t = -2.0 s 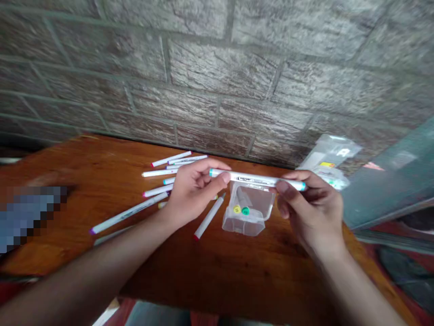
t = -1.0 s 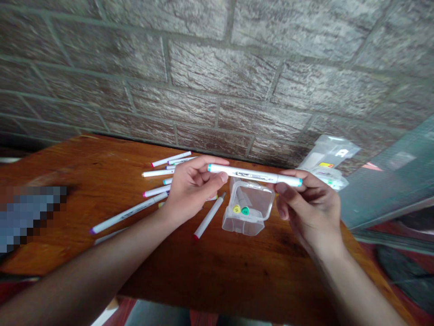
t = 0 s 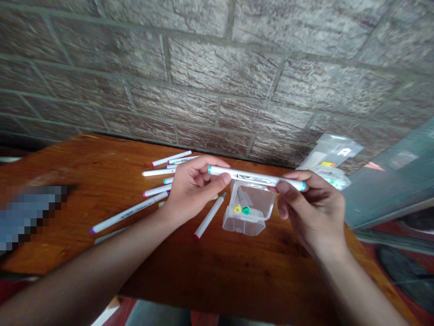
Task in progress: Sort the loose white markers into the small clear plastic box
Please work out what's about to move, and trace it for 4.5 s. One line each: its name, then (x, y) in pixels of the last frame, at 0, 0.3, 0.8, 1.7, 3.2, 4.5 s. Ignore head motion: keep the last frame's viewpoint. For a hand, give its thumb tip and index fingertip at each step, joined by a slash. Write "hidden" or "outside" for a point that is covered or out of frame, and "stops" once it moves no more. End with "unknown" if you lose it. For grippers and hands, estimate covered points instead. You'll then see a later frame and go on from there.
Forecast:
left hand: (242, 182)/(230, 171) (241, 180)/(229, 172) (236, 177)/(229, 171) (242, 183)/(230, 173) (222, 163)/(230, 161) (241, 180)/(229, 172)
right hand: (277, 182)/(283, 180) (276, 183)/(282, 181) (276, 183)/(282, 181) (276, 184)/(281, 182) (291, 173)/(283, 170) (278, 180)/(281, 177)

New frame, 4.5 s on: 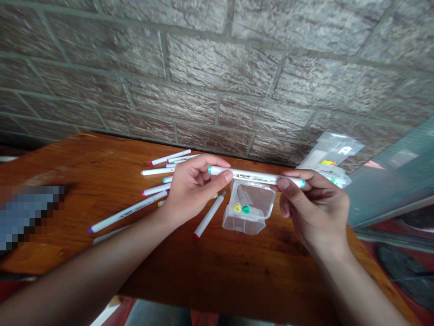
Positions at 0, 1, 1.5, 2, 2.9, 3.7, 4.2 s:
left hand: (241, 178)/(229, 171) (220, 160)/(229, 161) (219, 162)/(230, 161) (218, 160)/(229, 161) (222, 166)/(229, 161) (242, 182)/(234, 170) (243, 181)/(233, 170)
right hand: (278, 179)/(282, 176) (298, 170)/(285, 169) (300, 170)/(286, 168) (300, 170)/(285, 167) (301, 169)/(286, 168) (275, 181)/(283, 173) (284, 178)/(286, 171)

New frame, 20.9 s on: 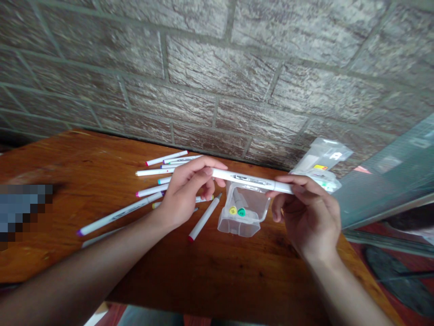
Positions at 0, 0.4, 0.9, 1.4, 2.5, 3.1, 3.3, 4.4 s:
white marker with turquoise ends: (252, 180) (253, 179) (249, 182) (246, 185) (255, 184) (261, 194) (264, 193) hidden
left hand: (217, 168)/(225, 171) (216, 166)/(224, 170) (210, 161)/(220, 164) (211, 160)/(219, 165) (213, 164)/(216, 172) (222, 174)/(216, 201) (223, 174)/(219, 192) (224, 177)/(229, 183)
right hand: (292, 184)/(280, 180) (288, 188)/(282, 176) (273, 198)/(275, 186) (273, 203)/(272, 197) (283, 202)/(286, 190) (309, 202)/(300, 197) (300, 210)/(300, 195) unknown

